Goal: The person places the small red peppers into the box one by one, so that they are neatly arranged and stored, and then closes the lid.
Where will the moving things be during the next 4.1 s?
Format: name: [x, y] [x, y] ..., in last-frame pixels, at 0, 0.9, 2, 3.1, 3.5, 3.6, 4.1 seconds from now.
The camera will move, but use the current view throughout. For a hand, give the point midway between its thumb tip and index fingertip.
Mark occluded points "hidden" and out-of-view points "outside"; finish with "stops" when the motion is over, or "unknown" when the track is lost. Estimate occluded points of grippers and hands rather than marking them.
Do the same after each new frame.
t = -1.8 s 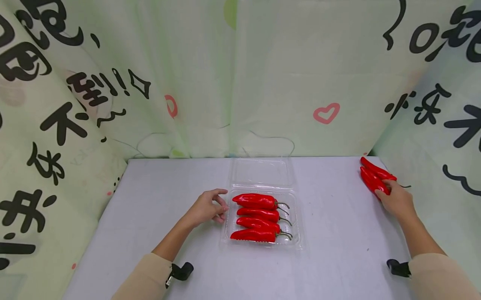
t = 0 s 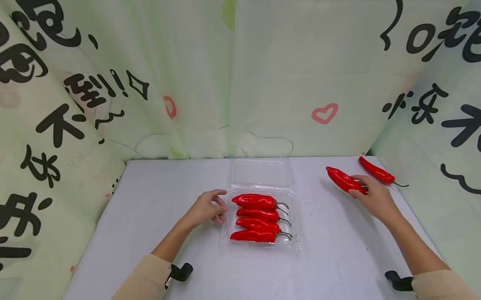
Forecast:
red pepper: [344, 181] [308, 187] [270, 201] [258, 212] stops
right hand: [354, 186] [320, 189] [284, 202] [272, 212] stops

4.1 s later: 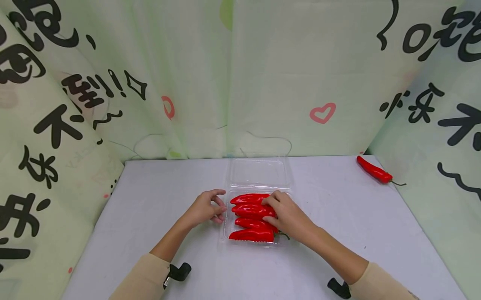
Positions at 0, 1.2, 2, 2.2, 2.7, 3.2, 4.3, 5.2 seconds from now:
right hand: [268, 212] [268, 212] [268, 212] [271, 211] [292, 196] [319, 183] [379, 169] [380, 177]

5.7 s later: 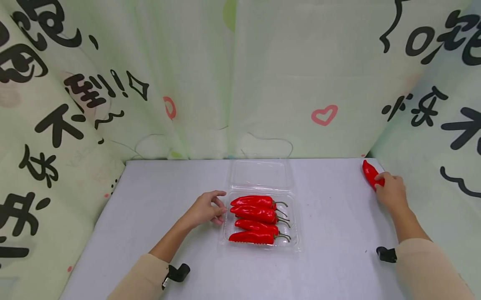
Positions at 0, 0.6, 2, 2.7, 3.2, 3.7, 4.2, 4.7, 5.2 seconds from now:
red pepper: [372, 175] [372, 176] [353, 179] [322, 185] [297, 195] [274, 207] [262, 215] [254, 221] [252, 223]
right hand: [381, 182] [381, 181] [361, 183] [332, 189] [309, 198] [287, 209] [277, 217] [269, 221] [266, 225]

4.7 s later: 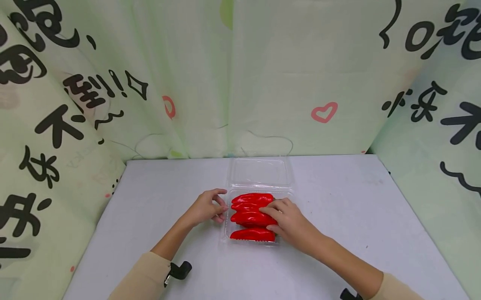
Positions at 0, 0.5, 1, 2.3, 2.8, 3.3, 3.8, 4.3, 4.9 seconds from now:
right hand: [270, 219] [267, 223] [267, 222] [284, 196] [291, 176] [296, 162] stops

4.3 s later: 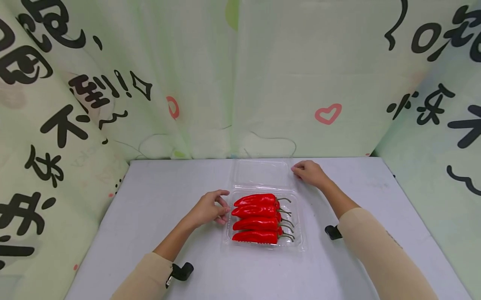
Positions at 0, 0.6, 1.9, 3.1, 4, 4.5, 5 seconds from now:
clear plastic clamshell box: [265, 212] [264, 211] [266, 199] stops
left hand: [237, 201] [237, 201] [240, 194] [239, 187] [232, 186] [233, 200] [238, 216]
right hand: [298, 169] [297, 166] [305, 153] [313, 177] [309, 189] [309, 197] [309, 203]

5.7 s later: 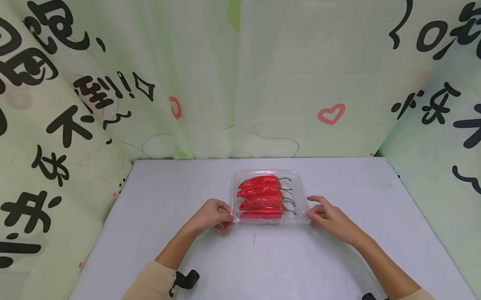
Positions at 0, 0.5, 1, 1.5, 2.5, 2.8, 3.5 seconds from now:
left hand: [240, 216] [240, 216] [240, 215] [240, 214] [241, 212] [240, 211] [227, 198]
right hand: [312, 206] [311, 218] [310, 220] [311, 220] [312, 218] [312, 218] [327, 193]

